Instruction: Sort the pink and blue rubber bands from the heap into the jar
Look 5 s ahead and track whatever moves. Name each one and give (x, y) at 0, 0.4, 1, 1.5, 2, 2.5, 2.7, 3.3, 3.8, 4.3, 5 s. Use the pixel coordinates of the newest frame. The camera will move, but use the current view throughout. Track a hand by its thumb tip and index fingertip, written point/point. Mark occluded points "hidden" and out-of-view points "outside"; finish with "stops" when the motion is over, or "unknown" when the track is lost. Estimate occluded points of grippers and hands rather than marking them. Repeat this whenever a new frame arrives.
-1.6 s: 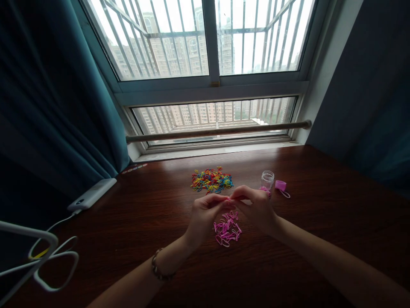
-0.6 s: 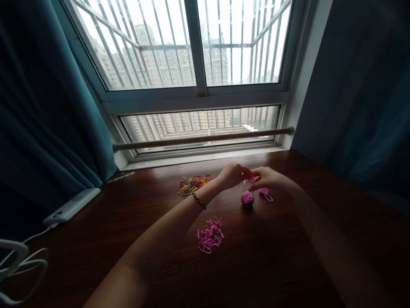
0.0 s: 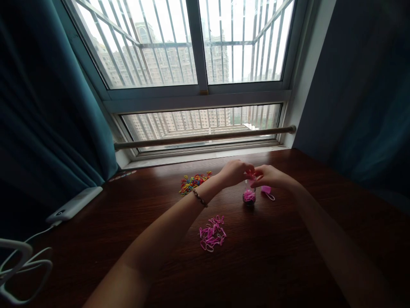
bunch of pink rubber bands: (250, 175) (249, 193) (249, 193) hidden hidden hidden hidden hidden hidden hidden hidden
bunch of pink rubber bands: (213, 229) (213, 229) (213, 229) (210, 233) (210, 231) (211, 233) (213, 220) (217, 213) (248, 170) (249, 178) (245, 192)
bunch of pink rubber bands: hidden hidden hidden hidden hidden hidden hidden (204, 232) (211, 225) stops
left hand: (252, 178)/(252, 175) (252, 177)/(253, 178) (221, 190)/(223, 190) (199, 252)/(200, 230) (207, 240)/(207, 230) (213, 234)/(212, 233) (212, 222)/(212, 222) (210, 212)/(213, 215) (212, 222)/(211, 224) stops
right hand: (253, 188)/(249, 181) (253, 187)/(249, 181) (252, 186)/(248, 172) (211, 227)/(218, 225) (209, 240)/(211, 237) (212, 234)/(213, 236) (212, 224)/(216, 228) (216, 215)/(219, 220) (248, 172)/(248, 168) (250, 178)/(248, 177) (250, 174)/(249, 176)

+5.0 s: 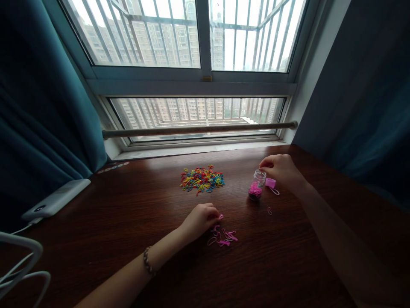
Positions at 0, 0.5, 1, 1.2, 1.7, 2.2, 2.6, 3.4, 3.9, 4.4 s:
bunch of pink rubber bands: (227, 238) (227, 238) (227, 238) (227, 238) (225, 239) (225, 240) (246, 201) (259, 173) (257, 188) hidden
bunch of pink rubber bands: (220, 220) (217, 218) (218, 223) (218, 225) (219, 235) (220, 240) (219, 240) (219, 238) (219, 223) (262, 168)
left hand: (222, 217)/(220, 221) (219, 216)/(217, 222) (218, 220)/(222, 214) (220, 220)/(223, 222) (217, 235)/(220, 236) (215, 240)/(214, 243) (211, 242)/(211, 245) (211, 241)/(211, 242) (221, 225)/(215, 227) (260, 169)/(260, 169)
right hand: (262, 168)/(259, 169) (261, 164)/(259, 166) (270, 209)/(273, 210) (264, 212)/(262, 212) (226, 239)/(225, 240) (228, 240)/(230, 245) (249, 203)/(245, 202) (263, 172)/(258, 172) (270, 167)/(266, 165) (262, 189)/(263, 175)

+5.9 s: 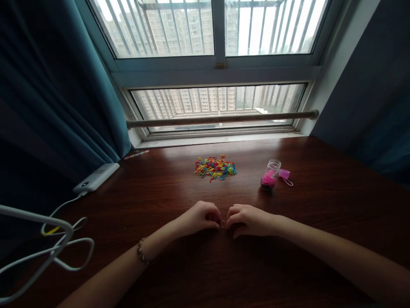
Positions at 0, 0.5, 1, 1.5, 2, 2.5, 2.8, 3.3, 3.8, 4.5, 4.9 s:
small clear jar: (270, 175) (270, 175) (270, 175) (270, 175) (270, 175) (271, 171) (273, 169) stops
pair of pink rubber bands: (224, 225) (224, 225) (253, 178) (269, 163) (271, 163) hidden hidden hidden hidden hidden hidden
left hand: (220, 229)/(220, 224) (224, 228)/(225, 228) (225, 225)/(225, 226) (223, 224)/(224, 225) (224, 223)/(224, 225) (224, 224)/(224, 225) (224, 224)/(224, 225) (216, 198)/(216, 204) (216, 178)/(216, 177) (212, 174)/(212, 173) (215, 176)/(214, 170)
right hand: (234, 241)/(226, 233) (226, 228)/(227, 226) (253, 179)/(255, 181) (271, 162)/(271, 164) (275, 160)/(272, 161) (270, 164)/(272, 147) (270, 164)/(272, 148) (248, 173)/(245, 170) (223, 181)/(223, 179) stops

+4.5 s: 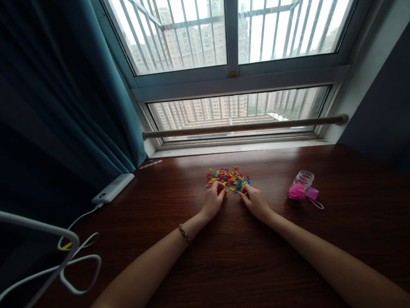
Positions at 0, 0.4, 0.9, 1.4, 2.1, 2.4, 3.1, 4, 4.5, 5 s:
blue rubber band: (238, 192) (236, 194) (236, 235) (237, 237) (237, 237) (237, 237) (237, 237) hidden hidden hidden
blue rubber band: hidden hidden (213, 180) (233, 225) (233, 231) (233, 231) hidden hidden hidden hidden
blue rubber band: hidden hidden hidden hidden (240, 196) (237, 202) (236, 233) hidden hidden hidden
blue rubber band: hidden hidden hidden hidden hidden hidden (250, 189) (253, 182) (232, 224) (234, 233)
left hand: (225, 189)/(225, 189) (229, 192)/(227, 185) (215, 180)/(214, 179) (227, 219)/(232, 219) (213, 192)/(214, 193) (212, 190)/(213, 190) (230, 236)/(233, 232) (215, 188)/(216, 188) (217, 188)/(218, 191) (229, 223)/(227, 222)
right hand: (241, 193)/(241, 195) (240, 195)/(240, 197) (234, 232)/(231, 227) (240, 197)/(236, 195) (242, 196)/(241, 196) (238, 204)/(236, 206) (250, 189)/(250, 188) (254, 181)/(252, 184) (235, 220)/(232, 216) (251, 189)/(251, 189)

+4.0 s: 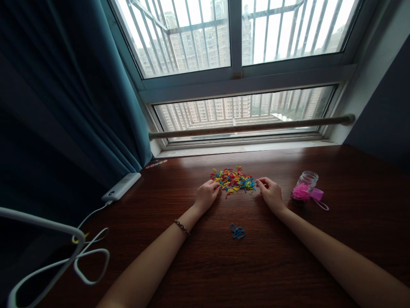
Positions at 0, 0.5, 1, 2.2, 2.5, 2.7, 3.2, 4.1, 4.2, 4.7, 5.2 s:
blue rubber band: (257, 182) (236, 223) (239, 232) hidden hidden hidden hidden hidden hidden hidden hidden
left hand: (219, 188)/(220, 188) (222, 187)/(222, 191) (234, 222)/(232, 221) (216, 185)/(216, 183) (211, 183)/(208, 180) (214, 187)/(214, 183) (216, 189)/(216, 190) (210, 185)/(209, 183) (209, 185)/(208, 182) (206, 180)/(206, 179) (212, 185)/(212, 185)
right hand: (258, 181)/(256, 184) (239, 219)/(237, 215) (255, 190)/(255, 189) (252, 187)/(251, 188) (239, 221)/(235, 217) (249, 189)/(248, 193) (256, 186)/(252, 183) (257, 186)/(255, 186) (256, 185)/(256, 185) (249, 190)/(246, 186) (252, 186)/(250, 187)

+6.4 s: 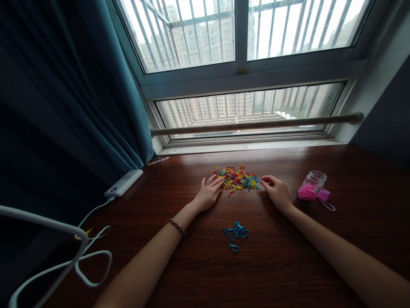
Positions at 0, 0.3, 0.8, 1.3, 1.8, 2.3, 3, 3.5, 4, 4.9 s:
left hand: (221, 190)/(226, 182) (217, 186)/(222, 177) (223, 200)/(228, 205) (221, 188)/(225, 182) (216, 183)/(220, 183) (212, 180)/(212, 177) (230, 201)/(230, 203) (216, 188)/(221, 186) (233, 209)/(233, 206) (221, 191)/(227, 186)
right hand: (262, 180)/(261, 180) (239, 215)/(238, 216) (261, 180)/(259, 184) (260, 183)/(258, 184) (260, 186)/(257, 187) (261, 185)/(257, 183) (247, 197)/(246, 196) (250, 195)/(246, 193) (253, 193)/(250, 195) (239, 214)/(233, 213)

